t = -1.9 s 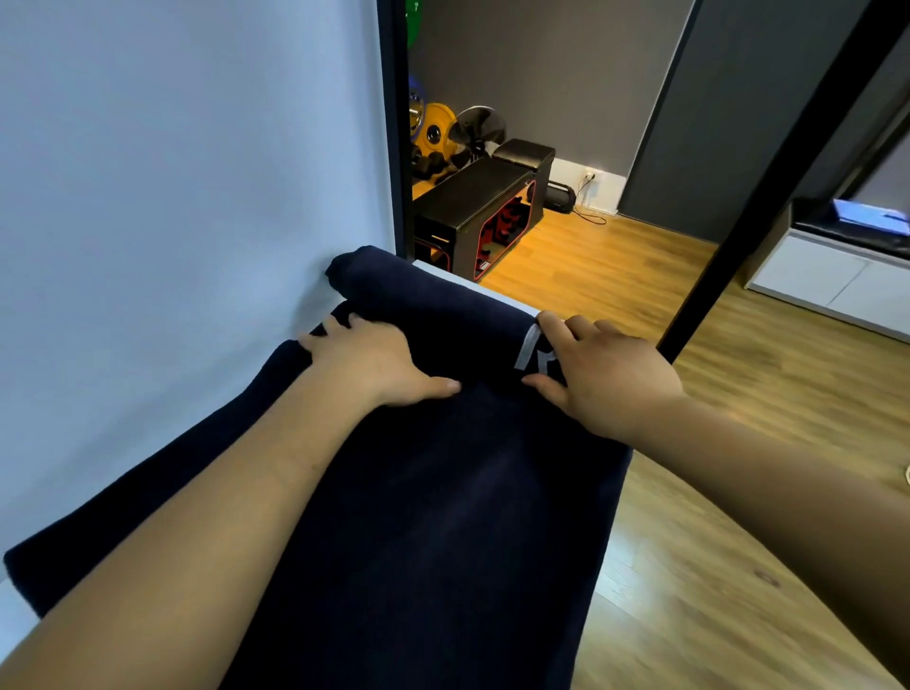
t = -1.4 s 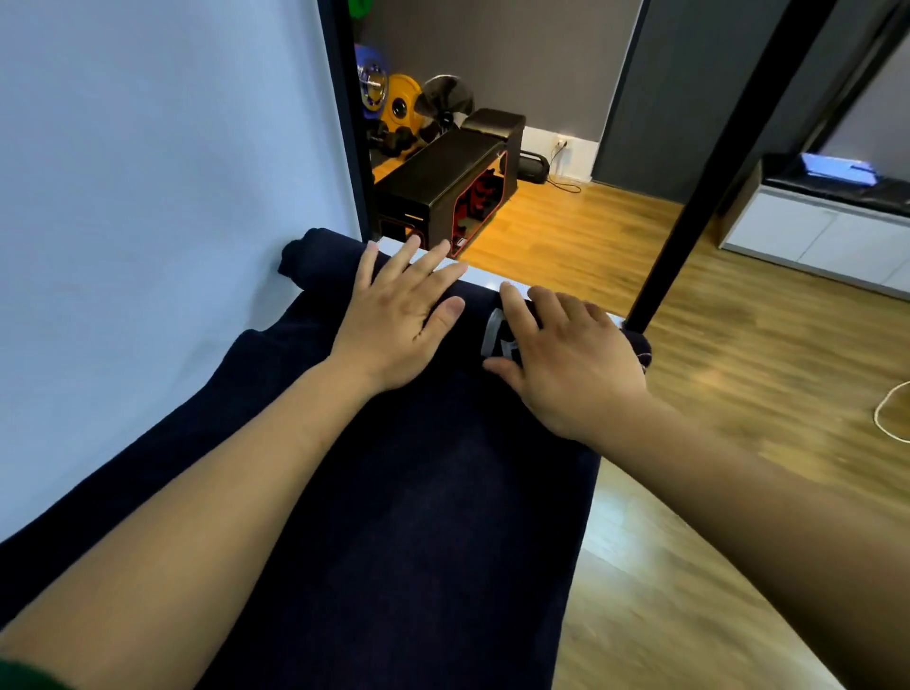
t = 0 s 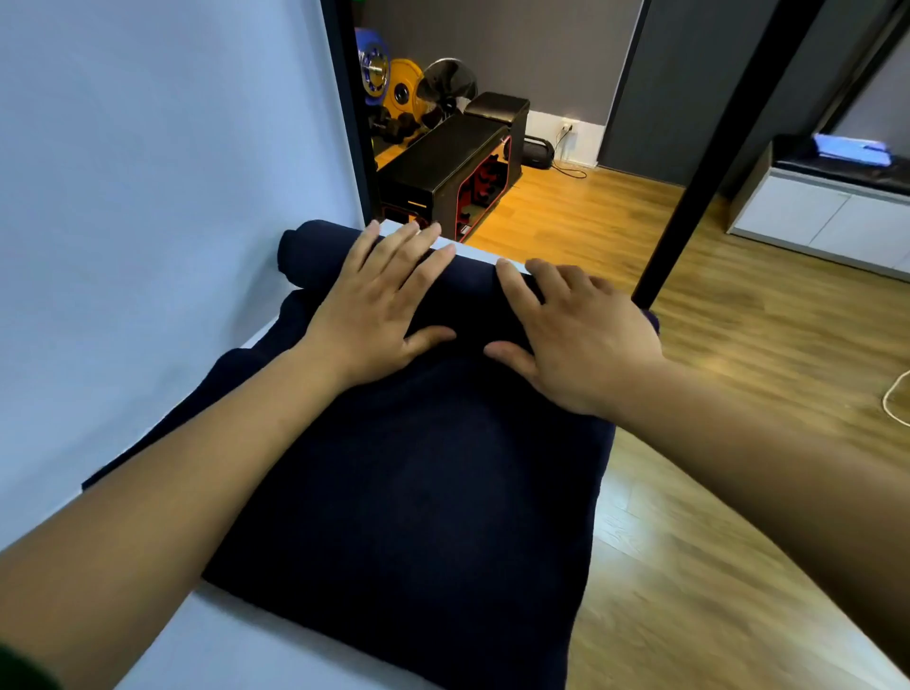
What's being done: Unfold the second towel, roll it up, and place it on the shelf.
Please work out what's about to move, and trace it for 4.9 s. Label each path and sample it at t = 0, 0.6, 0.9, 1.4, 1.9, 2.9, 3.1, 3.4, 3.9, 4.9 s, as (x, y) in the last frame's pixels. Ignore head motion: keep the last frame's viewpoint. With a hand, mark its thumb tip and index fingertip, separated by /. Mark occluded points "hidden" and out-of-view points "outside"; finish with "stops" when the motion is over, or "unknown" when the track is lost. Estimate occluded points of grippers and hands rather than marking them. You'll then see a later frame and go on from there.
navy towel with white logo: (448, 377) (436, 384) (434, 361) (433, 347) (404, 374) (465, 294) (455, 300) (437, 308) (419, 328) (428, 393)
left hand: (454, 327)/(444, 246) (419, 334)/(406, 281) (434, 306)/(420, 260) (429, 276)/(422, 236) (390, 350)/(373, 285) (433, 307)/(465, 218) (430, 335)/(471, 240) (424, 338)/(440, 251) (389, 363)/(421, 266) (481, 443)/(415, 326)
right hand: (489, 344)/(509, 261) (458, 383)/(469, 276) (462, 359)/(479, 271) (454, 344)/(489, 253) (430, 390)/(453, 287) (482, 323)/(529, 249) (473, 347)/(518, 261) (459, 350)/(480, 262) (449, 378)/(466, 279) (465, 337)/(395, 281)

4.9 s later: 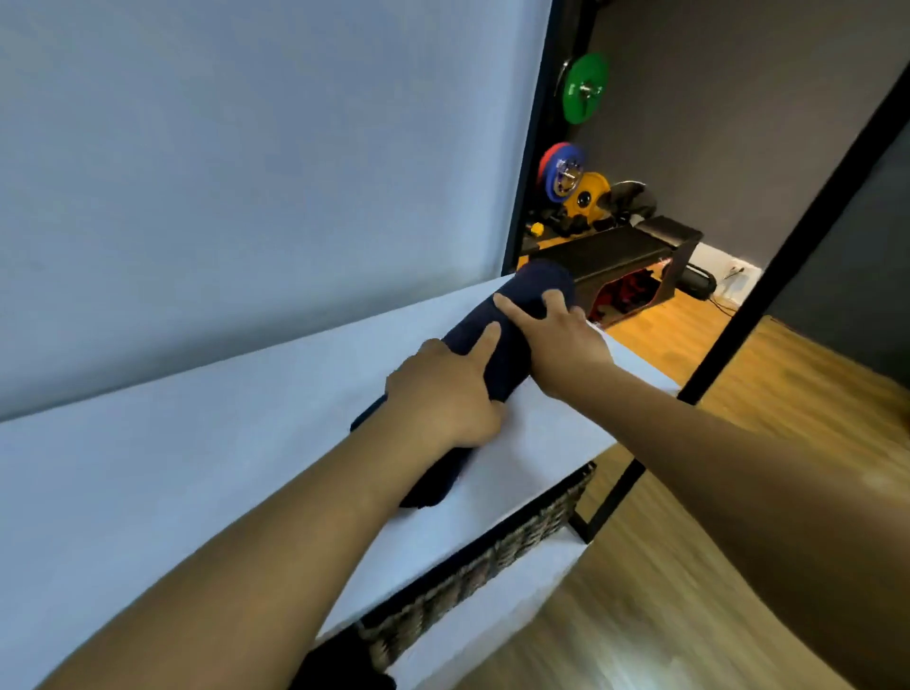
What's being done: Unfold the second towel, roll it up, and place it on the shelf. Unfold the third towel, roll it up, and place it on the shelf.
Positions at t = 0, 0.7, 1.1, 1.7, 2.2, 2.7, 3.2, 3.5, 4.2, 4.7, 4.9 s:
navy towel with white logo: (491, 356) (229, 519) outside outside outside outside stops
navy towel with white logo: (338, 666) (338, 666) (338, 666) (338, 666) (338, 666) (338, 666) (338, 666) (338, 666) outside outside outside
left hand: (511, 408)/(500, 319) (350, 673)/(287, 583) outside outside outside outside outside outside outside outside outside
right hand: (534, 354)/(502, 300) (222, 453)/(247, 388) outside outside outside outside outside outside outside outside outside

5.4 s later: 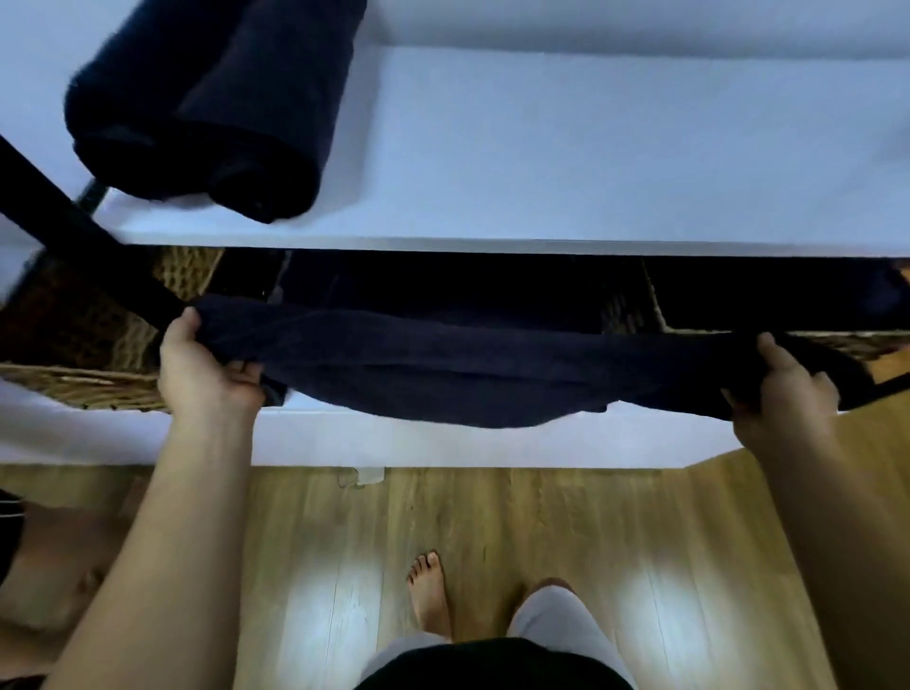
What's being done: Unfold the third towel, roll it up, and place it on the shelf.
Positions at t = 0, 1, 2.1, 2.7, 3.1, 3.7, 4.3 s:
navy towel with white logo: (476, 367) outside (717, 143) (743, 148) (714, 167) (823, 115) (766, 133)
left hand: (203, 305)/(215, 304) outside (499, 52)/(455, 45) (562, 44)/(506, 39) (614, 45)/(575, 46) (569, 83)/(536, 52) outside
right hand: (772, 330)/(791, 341) outside (849, 105)/(846, 82) (905, 117)/(887, 94) (904, 120)/(891, 96) (904, 138)/(901, 106) outside

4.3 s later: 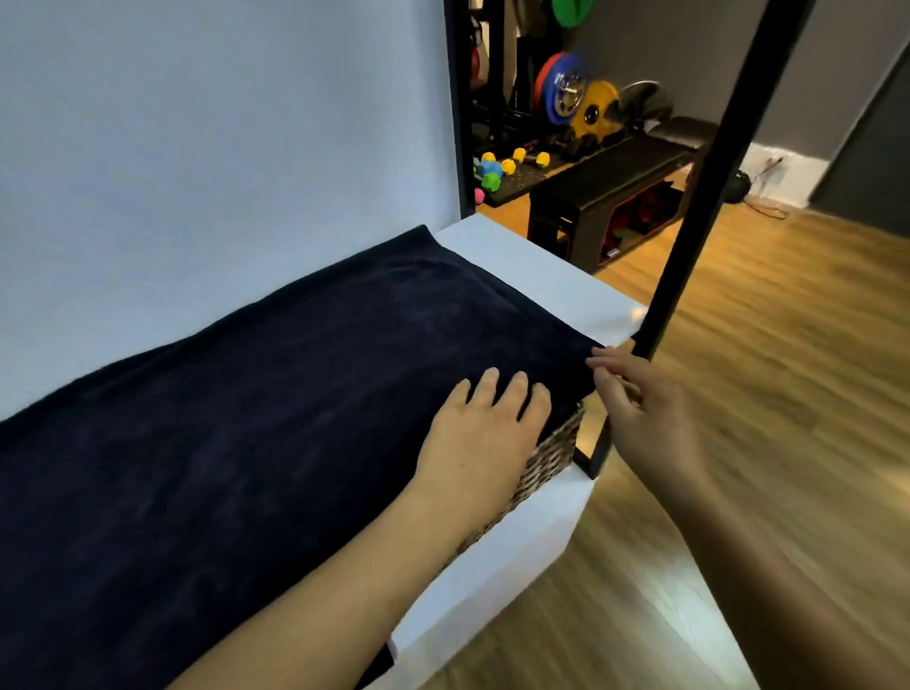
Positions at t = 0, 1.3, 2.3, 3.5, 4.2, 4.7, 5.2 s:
navy towel with white logo: (242, 448) (298, 440) (252, 471) (185, 527) (229, 499) (263, 466) (266, 478)
left hand: (518, 448)/(529, 379) (601, 347)/(593, 330) outside outside outside (78, 452)/(64, 414) (209, 376)/(183, 347)
right hand: (592, 371)/(577, 361) (608, 368)/(593, 369) (349, 455)/(353, 394) (172, 422)/(182, 399) (378, 272)/(394, 258) (400, 295)/(409, 269) (305, 328)/(311, 299)

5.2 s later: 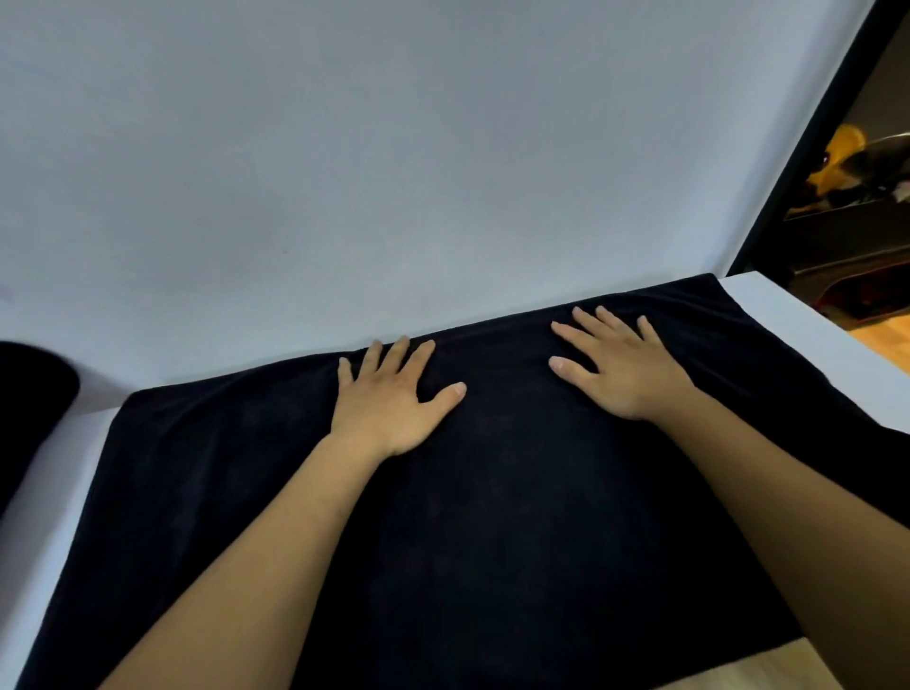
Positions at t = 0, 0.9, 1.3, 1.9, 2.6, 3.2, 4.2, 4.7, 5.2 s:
navy towel with white logo: (476, 505) (524, 502) (596, 480) (681, 474) (642, 465) (619, 454) stops
left hand: (457, 384)/(427, 341) (658, 383)/(664, 346) (701, 317)/(693, 293) (702, 287)/(718, 285) (691, 290)/(698, 288) (652, 276)/(660, 282) (692, 289)/(722, 286) (682, 298)/(682, 296) (703, 301)/(700, 302)
right hand: (555, 360)/(555, 324) (686, 449)/(704, 396) (894, 502)/outside outside outside outside outside/(906, 440) outside (902, 465)/outside

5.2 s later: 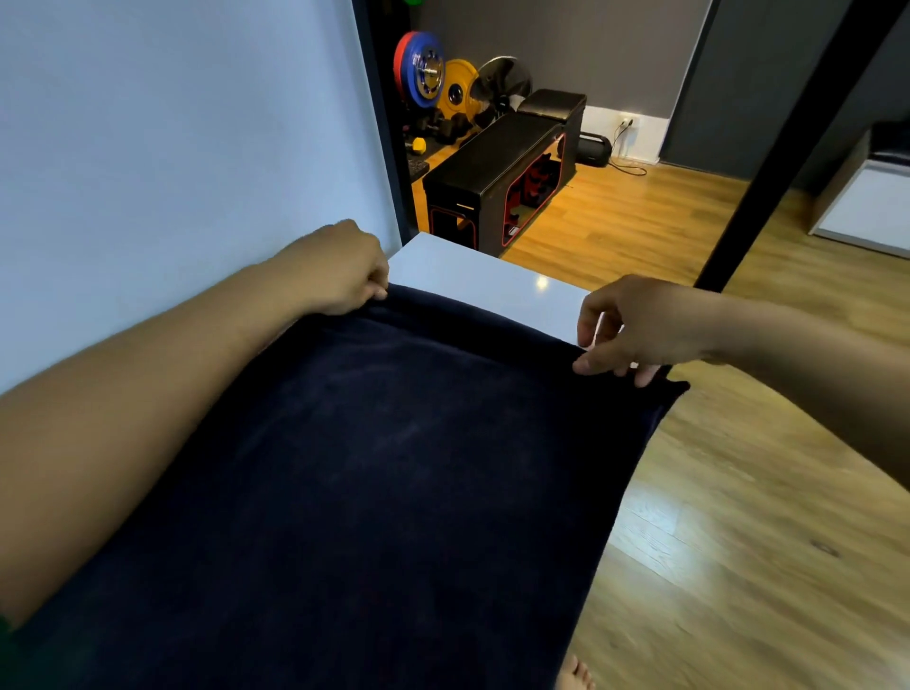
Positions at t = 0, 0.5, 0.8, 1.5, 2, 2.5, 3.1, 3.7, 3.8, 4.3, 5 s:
navy towel with white logo: (377, 498) (387, 489) (386, 495) (380, 507) (403, 479) (385, 489) (400, 486) (397, 478) (404, 468) stops
left hand: (382, 289)/(382, 290) (385, 286)/(405, 284) (371, 287)/(372, 278) (383, 294)/(410, 280) (408, 278)/(425, 270) (364, 302)/(388, 272) (387, 291)/(402, 279) (399, 288)/(436, 284) (411, 281)/(443, 279) (387, 295)/(401, 285) (407, 314)/(462, 309)
right hand: (574, 371)/(584, 352) (568, 370)/(591, 346) (594, 353)/(594, 346) (550, 376)/(558, 344) (563, 356)/(578, 329) (576, 375)/(578, 366) (546, 380)/(560, 354) (556, 375)/(574, 345) (562, 363)/(579, 336) (583, 371)/(575, 345) (536, 375)/(546, 362)

